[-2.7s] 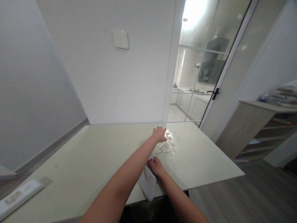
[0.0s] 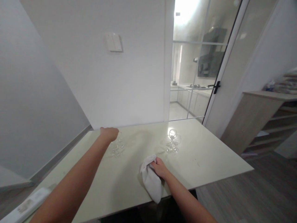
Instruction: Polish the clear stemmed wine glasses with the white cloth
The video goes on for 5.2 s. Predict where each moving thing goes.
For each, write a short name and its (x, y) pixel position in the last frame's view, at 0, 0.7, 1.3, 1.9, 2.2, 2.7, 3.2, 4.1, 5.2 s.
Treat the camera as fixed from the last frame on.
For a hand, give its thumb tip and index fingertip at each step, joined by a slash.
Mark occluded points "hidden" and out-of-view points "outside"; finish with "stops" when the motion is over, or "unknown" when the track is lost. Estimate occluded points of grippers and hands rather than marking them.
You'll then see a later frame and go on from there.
bunch of clear wine glasses: (173, 141) (172, 143) (147, 143) (114, 170) (113, 164) (101, 162) stops
left hand: (119, 137)/(120, 133) (171, 138)/(173, 141) (144, 138)/(146, 140) (116, 161)/(118, 166) (119, 156)/(118, 160) (114, 154)/(116, 158) (111, 152)/(114, 156) (141, 163)/(139, 154) (121, 162)/(106, 160)

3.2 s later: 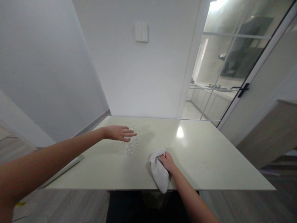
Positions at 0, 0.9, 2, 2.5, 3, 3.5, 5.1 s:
left hand: (126, 137)/(128, 141) (150, 153)/(149, 145) (133, 148)/(121, 143) (132, 148)/(122, 143) (133, 148)/(123, 144) (133, 148)/(123, 144) (133, 148)/(127, 144)

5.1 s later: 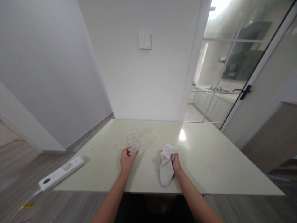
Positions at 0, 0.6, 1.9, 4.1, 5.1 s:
white cloth: hidden (174, 159) (180, 162) (163, 169) (168, 173)
clear stemmed wine glass: (131, 149) (131, 150) (167, 154) (154, 158) (162, 162)
left hand: (137, 151)/(130, 147) (135, 151)/(132, 150) (168, 160)/(166, 154) (152, 154)/(153, 151) (149, 156)/(151, 160)

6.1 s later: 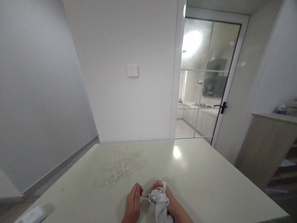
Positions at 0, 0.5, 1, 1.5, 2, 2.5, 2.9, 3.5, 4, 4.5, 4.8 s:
white cloth: (161, 206) (161, 200) (161, 196) (158, 191) (160, 201) (164, 213) (165, 212) (165, 214) stops
clear stemmed wine glass: (154, 196) (153, 195) (152, 191) (149, 190) (155, 195) stops
left hand: (140, 189)/(142, 195) (140, 188)/(142, 195) (138, 186)/(141, 192) (134, 186)/(138, 191) (139, 190)/(143, 196) (139, 188)/(142, 194) (140, 186)/(143, 192) (141, 187)/(144, 194) (141, 188)/(144, 195) (140, 188)/(143, 194) (140, 186)/(144, 192)
right hand: (155, 195)/(153, 190) (155, 194)/(155, 189) (160, 186)/(159, 185) (158, 187)/(159, 181) unknown

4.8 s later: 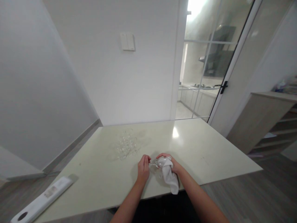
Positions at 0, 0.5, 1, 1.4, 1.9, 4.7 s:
white cloth: (169, 175) (170, 174) (171, 169) (168, 164) (165, 165) hidden
left hand: (148, 157)/(151, 161) (147, 157)/(150, 161) (142, 155)/(146, 159) (144, 156)/(148, 159) (143, 157)/(147, 160) (167, 169)/(171, 157)
right hand: (161, 167)/(157, 160) (162, 163)/(159, 158) (166, 155)/(165, 153) (171, 148)/(163, 151) (160, 153)/(168, 154) unknown

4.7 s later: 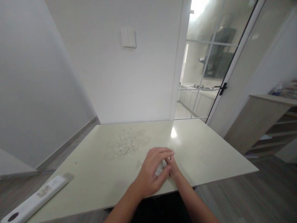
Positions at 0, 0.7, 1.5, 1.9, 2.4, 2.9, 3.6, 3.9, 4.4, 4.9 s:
white cloth: hidden (161, 166) (160, 167) (158, 170) (158, 170) (158, 171) (158, 174) stops
clear stemmed wine glass: (160, 166) (158, 161) (156, 158) (158, 157) (161, 155) (156, 154) (151, 157) (151, 158) stops
left hand: (167, 170)/(171, 157) (159, 166)/(157, 159) (153, 159)/(151, 163) (156, 163)/(156, 160) (155, 164)/(159, 158) (151, 159)/(150, 155) (154, 161)/(150, 151) (153, 162)/(148, 149) (152, 160)/(147, 150) (150, 160)/(147, 150)

